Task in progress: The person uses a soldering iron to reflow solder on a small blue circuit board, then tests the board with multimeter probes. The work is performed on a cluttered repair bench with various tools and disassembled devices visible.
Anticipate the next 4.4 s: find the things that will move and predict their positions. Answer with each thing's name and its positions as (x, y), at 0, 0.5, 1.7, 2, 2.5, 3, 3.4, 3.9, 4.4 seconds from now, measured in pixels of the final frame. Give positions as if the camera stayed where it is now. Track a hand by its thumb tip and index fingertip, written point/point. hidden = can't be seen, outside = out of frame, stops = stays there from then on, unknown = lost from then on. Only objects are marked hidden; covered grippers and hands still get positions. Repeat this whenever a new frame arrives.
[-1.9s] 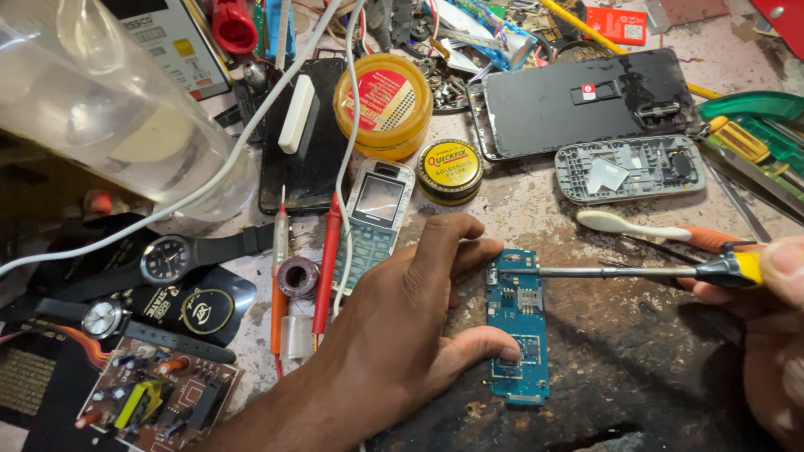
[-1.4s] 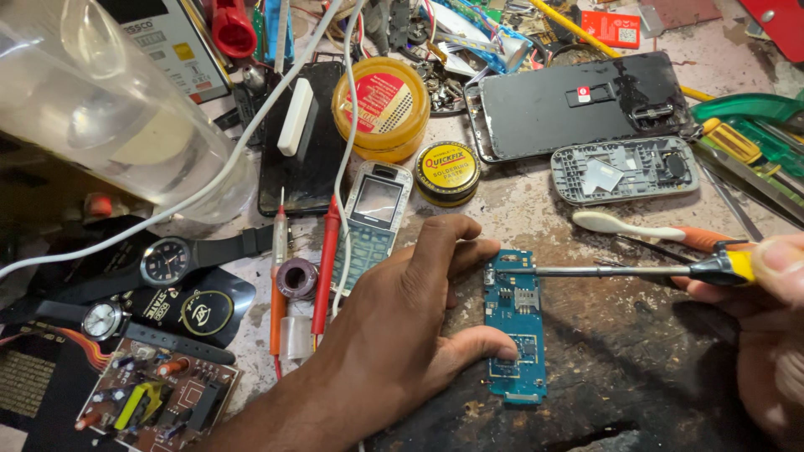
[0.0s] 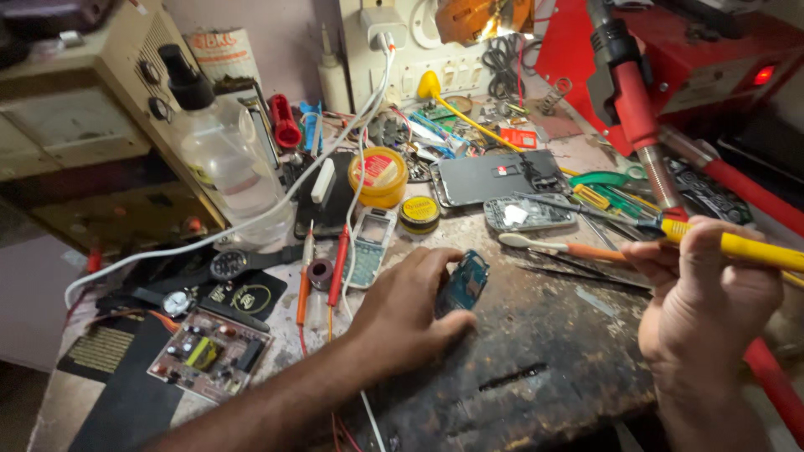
small blue circuit board: (465, 282) (463, 256) (479, 256) (503, 291) (466, 305) stops
yellow soldering iron: (678, 230) (691, 228) (601, 53) (583, 84) stops
red test probe: (338, 266) (338, 266) (338, 266) (338, 266) (338, 266) (370, 256) (441, 214) (514, 281) (329, 196)
orange test probe: (304, 281) (304, 281) (304, 281) (304, 281) (304, 281) (333, 271) (375, 218) (529, 298) (606, 213)
left hand: (474, 320)/(456, 253) (459, 265)/(455, 250) (481, 271)/(475, 235) (495, 281)/(486, 274) (382, 190)/(372, 186) (339, 244)/(323, 203) (387, 181)/(379, 133) (465, 232)/(471, 169) (390, 171)/(399, 168)
right hand: (710, 232)/(699, 238) (738, 219)/(712, 220) (572, 72)/(597, 63) (563, 203)/(570, 169) (407, 243)/(390, 237) (381, 223)/(369, 220) (437, 205)/(429, 142) (467, 262)/(467, 216) (560, 180)/(555, 183)

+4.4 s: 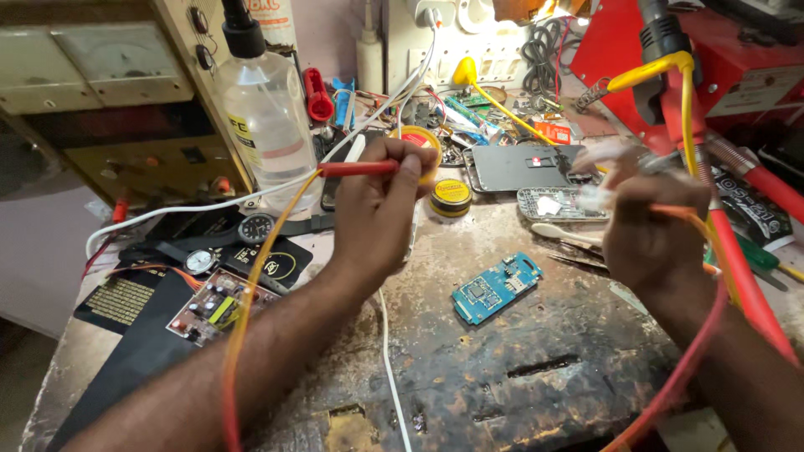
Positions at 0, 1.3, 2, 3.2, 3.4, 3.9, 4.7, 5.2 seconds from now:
small blue circuit board: (496, 288) (478, 279) (468, 275) (471, 279) (471, 279) (471, 279) (478, 288) (475, 280)
red test probe: (364, 168) (417, 256) (395, 246) (387, 240) (405, 252) (407, 220) (417, 234) (419, 238)
orange test probe: (651, 207) (520, 266) (520, 274) (570, 222) (575, 219) (584, 239) (572, 280) (539, 279)
left hand: (416, 158)/(425, 156) (474, 230)/(464, 242) (446, 223)/(436, 247) (437, 221)/(430, 237) (457, 242)/(437, 235) (457, 247)/(441, 257) (458, 257)/(439, 262) (461, 264)/(437, 259)
right hand: (592, 179)/(583, 183) (489, 304)/(484, 257) (476, 313)/(483, 262) (523, 219)/(518, 207) (520, 233)/(515, 225) (534, 250)/(520, 235) (512, 290)/(498, 259) (487, 309)/(478, 262)

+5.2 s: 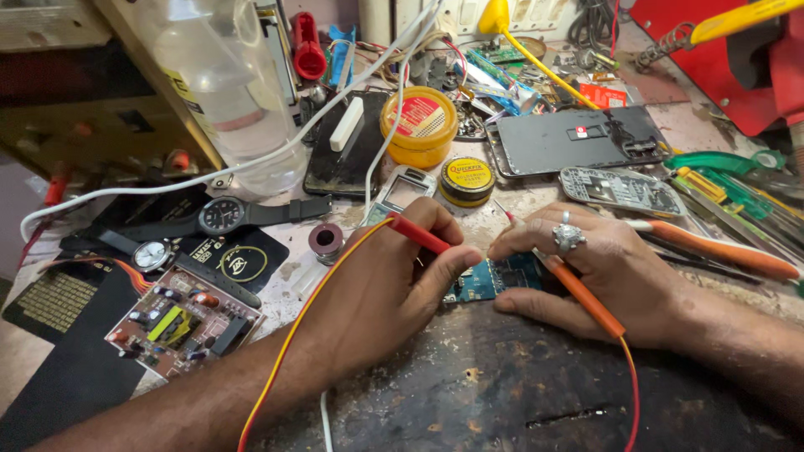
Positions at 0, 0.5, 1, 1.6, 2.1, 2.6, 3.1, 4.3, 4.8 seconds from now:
orange test probe: (572, 284) (574, 284) (643, 254) (636, 232) (636, 234) (629, 238) (619, 239) stops
right hand: (505, 307)/(497, 253) (504, 307)/(500, 248) (560, 242)/(537, 222) (559, 253)/(554, 236) (561, 254)/(550, 238) (550, 262)/(541, 245) (547, 268)/(535, 248) stops

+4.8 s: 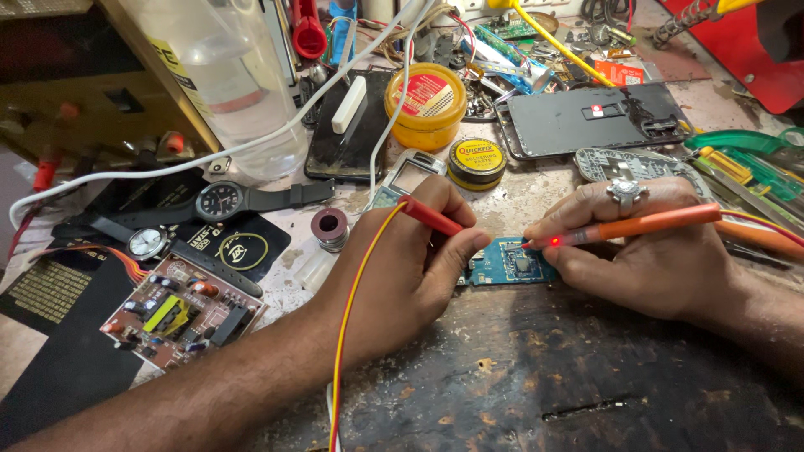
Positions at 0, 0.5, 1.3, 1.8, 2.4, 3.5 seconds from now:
orange test probe: (631, 226) (631, 225) (632, 226) (631, 226) (653, 209) (645, 238)
right hand: (556, 255)/(542, 235) (558, 255)/(543, 234) (557, 254)/(545, 235) (557, 256)/(545, 235) (574, 240)/(561, 225) (554, 265)/(545, 245)

